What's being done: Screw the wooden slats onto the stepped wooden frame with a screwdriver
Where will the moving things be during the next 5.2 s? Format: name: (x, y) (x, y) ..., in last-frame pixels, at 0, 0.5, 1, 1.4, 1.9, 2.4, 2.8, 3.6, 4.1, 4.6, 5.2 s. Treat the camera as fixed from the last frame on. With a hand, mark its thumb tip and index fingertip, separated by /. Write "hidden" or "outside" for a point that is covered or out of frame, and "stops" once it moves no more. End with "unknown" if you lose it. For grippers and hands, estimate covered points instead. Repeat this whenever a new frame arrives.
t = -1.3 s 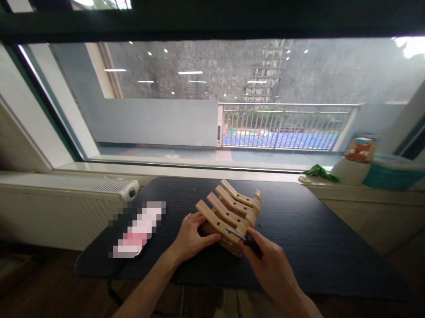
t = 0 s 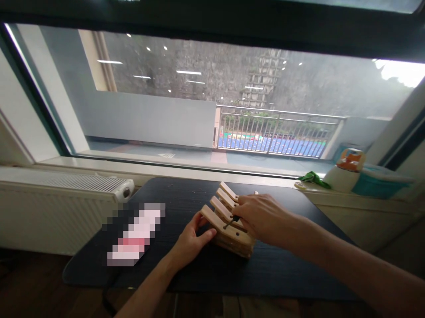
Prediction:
black-handled screwdriver: (234, 219) (232, 222) (234, 225) (231, 224) (233, 222) (235, 222) (234, 224) (234, 222) (232, 222) (233, 226) (233, 228)
left hand: (216, 230)/(215, 211) (224, 231)/(219, 219) (225, 236)/(219, 222) stops
right hand: (242, 219)/(238, 221) (232, 215)/(229, 220) (236, 221)/(236, 222) (237, 224)/(234, 227) (237, 227)/(233, 222) (233, 220)/(235, 212) (236, 220)/(231, 212) (234, 215)/(231, 206) (231, 217)/(230, 212) stops

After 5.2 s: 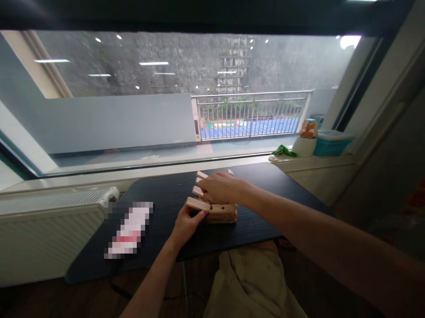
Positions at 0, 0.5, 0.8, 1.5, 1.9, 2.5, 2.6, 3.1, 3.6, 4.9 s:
black-handled screwdriver: (211, 202) (212, 195) stops
right hand: (206, 194)/(206, 192) (211, 191)/(209, 191) (207, 189)/(210, 188) (206, 188)/(210, 189) (212, 191)/(210, 194) (212, 193)/(209, 190) (212, 193)/(207, 194) (206, 188)/(211, 186) (206, 183)/(213, 185) (210, 189)/(210, 190)

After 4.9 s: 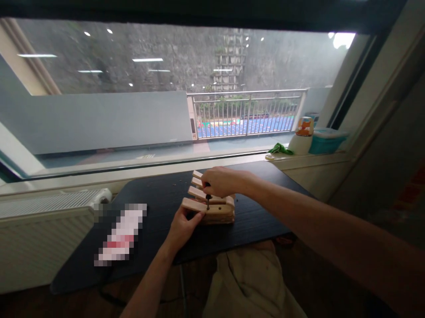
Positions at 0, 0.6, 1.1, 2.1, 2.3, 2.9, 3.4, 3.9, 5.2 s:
black-handled screwdriver: (209, 196) (207, 199) (209, 197) (207, 198) (208, 197) (205, 195) (220, 195) stops
right hand: (206, 191)/(206, 192) (205, 191)/(205, 195) (208, 192)/(206, 192) (201, 190)/(205, 192) (202, 186)/(210, 188) (197, 189)/(204, 187) (216, 185)/(219, 190) (216, 187)/(219, 192) (220, 191)/(218, 193)

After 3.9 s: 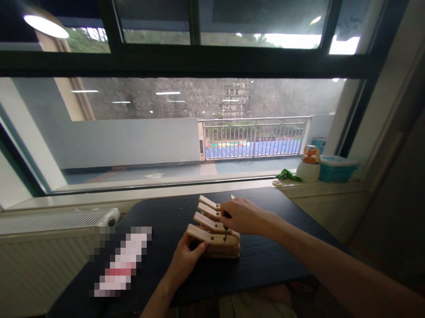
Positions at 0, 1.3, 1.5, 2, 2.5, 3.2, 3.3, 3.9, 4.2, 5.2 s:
right hand: (222, 216)/(225, 220) (225, 220)/(224, 221) (228, 219)/(226, 221) (218, 218)/(220, 216) (226, 219)/(224, 223) (218, 218)/(219, 220) (215, 215)/(218, 215) (213, 217)/(219, 219) (219, 218)/(223, 215) (216, 215)/(221, 217)

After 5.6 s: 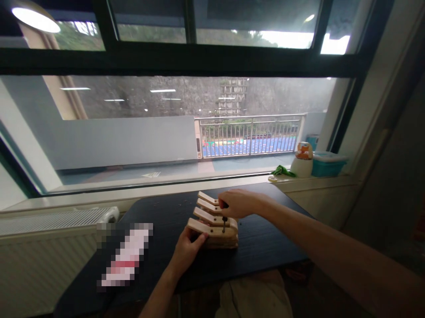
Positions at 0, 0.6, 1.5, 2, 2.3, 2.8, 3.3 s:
black-handled screwdriver: (224, 217) (223, 220) (225, 218) (224, 218) (221, 222) (231, 223) (232, 222)
left hand: (207, 233)/(204, 225) (207, 234)/(204, 226) (207, 233)/(204, 226) (207, 234)/(203, 226) (207, 234)/(204, 227) (215, 249)/(211, 237) (216, 246)/(212, 238)
right hand: (221, 214)/(221, 210) (217, 214)/(219, 214) (223, 214)/(223, 215) (222, 214)/(219, 215) (210, 210)/(214, 209) (232, 219)/(226, 218) (230, 215)/(230, 212)

